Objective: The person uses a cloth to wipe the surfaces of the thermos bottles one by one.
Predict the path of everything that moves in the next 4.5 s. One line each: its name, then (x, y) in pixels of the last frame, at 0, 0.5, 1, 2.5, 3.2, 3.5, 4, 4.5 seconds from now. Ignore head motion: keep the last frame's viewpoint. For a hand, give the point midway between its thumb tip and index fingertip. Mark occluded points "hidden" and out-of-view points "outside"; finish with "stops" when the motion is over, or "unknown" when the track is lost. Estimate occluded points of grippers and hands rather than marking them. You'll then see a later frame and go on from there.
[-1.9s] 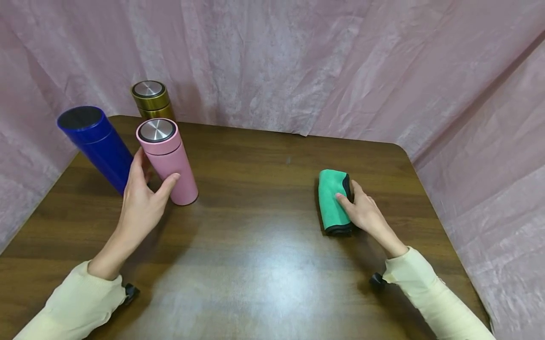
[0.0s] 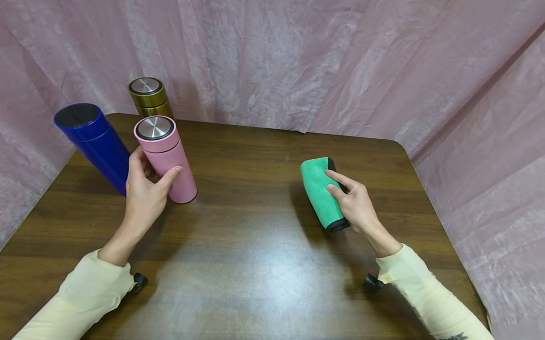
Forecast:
pink thermos bottle: (167, 161) (178, 163) (203, 170) (256, 184) stops
green cloth with black trim: (324, 194) (322, 188) (320, 187) (317, 177) (294, 174) (288, 159) (301, 162) (308, 174)
left hand: (164, 155) (174, 157) (199, 164) (252, 180) stops
right hand: (324, 178) (323, 172) (320, 169) (309, 157) (284, 154) (279, 142) (290, 146) (294, 157)

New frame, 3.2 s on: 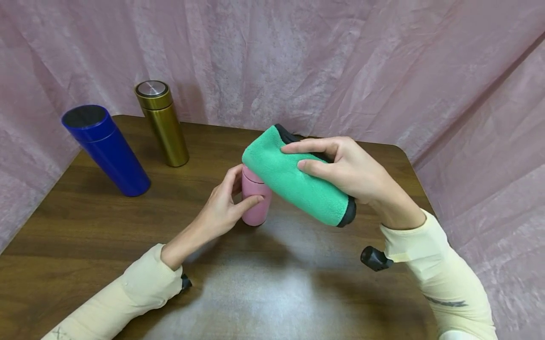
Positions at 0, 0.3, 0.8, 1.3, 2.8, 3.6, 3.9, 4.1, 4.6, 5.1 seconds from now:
green cloth with black trim: (299, 177) (292, 161) (305, 165) (312, 177) (314, 169) (303, 172) (298, 167) (294, 162) (296, 151) (304, 136)
right hand: (289, 157) (283, 145) (294, 149) (298, 160) (302, 153) (293, 155) (286, 151) (283, 146) (287, 137) (297, 123)

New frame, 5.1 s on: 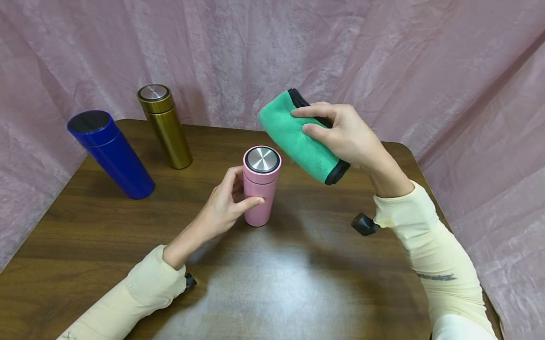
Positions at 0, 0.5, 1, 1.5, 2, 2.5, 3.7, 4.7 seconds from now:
pink thermos bottle: (261, 188) (260, 188) (260, 187) (259, 188) (259, 187) (259, 188) (259, 187) (254, 178)
green cloth with black trim: (303, 136) (292, 156) (291, 185) (287, 213) (292, 206) (298, 168) (285, 215) (307, 180)
left hand: (255, 185) (255, 185) (255, 185) (254, 185) (254, 185) (255, 185) (254, 186) (250, 170)
right hand: (296, 123) (287, 145) (280, 172) (274, 196) (277, 187) (291, 155) (273, 197) (303, 167)

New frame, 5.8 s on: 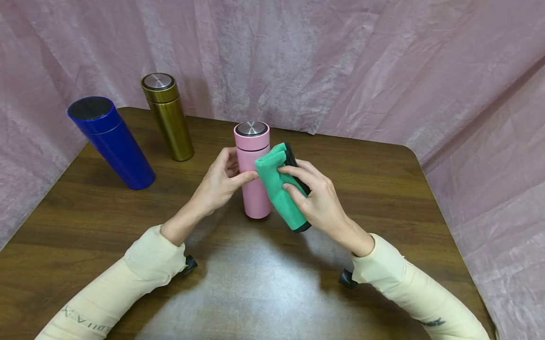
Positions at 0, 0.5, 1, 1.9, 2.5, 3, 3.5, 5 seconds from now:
pink thermos bottle: (254, 171) (253, 171) (257, 172) (258, 173) (257, 172) (255, 171) (256, 172) (236, 150)
green cloth with black trim: (284, 188) (287, 213) (293, 233) (309, 170) (288, 187) (286, 213) (287, 234) (305, 222)
left hand: (249, 163) (249, 161) (251, 163) (255, 166) (252, 165) (251, 165) (254, 161) (224, 136)
right hand: (279, 178) (279, 204) (281, 220) (302, 155) (282, 175) (278, 203) (275, 222) (307, 209)

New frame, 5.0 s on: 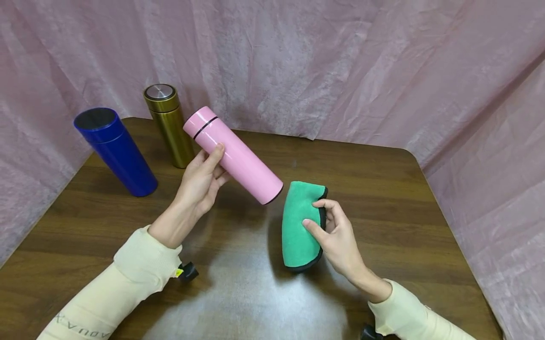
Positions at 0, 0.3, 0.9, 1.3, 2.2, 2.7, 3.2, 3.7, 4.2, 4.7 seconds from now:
pink thermos bottle: (234, 156) (240, 159) (246, 157) (247, 156) (248, 161) (245, 160) (245, 159) (246, 160) (248, 162) (252, 160)
green cloth with black trim: (303, 226) (299, 219) (308, 198) (294, 218) (300, 209) (309, 197) (293, 222) (290, 227) (298, 209) (317, 195)
left hand: (223, 143) (225, 144) (231, 142) (229, 141) (230, 146) (229, 146) (228, 145) (228, 146) (230, 147) (237, 145)
right hand: (305, 212) (302, 214) (311, 192) (296, 207) (302, 205) (311, 190) (294, 211) (289, 221) (299, 207) (319, 189)

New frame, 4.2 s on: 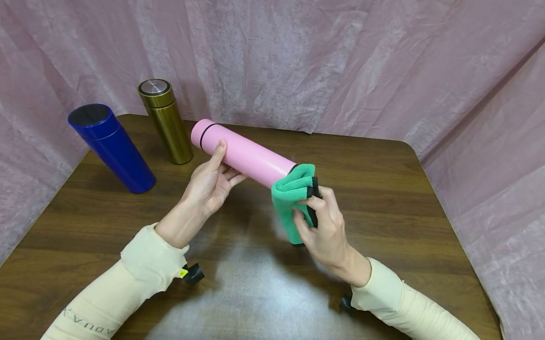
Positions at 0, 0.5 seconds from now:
green cloth with black trim: (295, 202) (314, 189)
right hand: (296, 200) (316, 182)

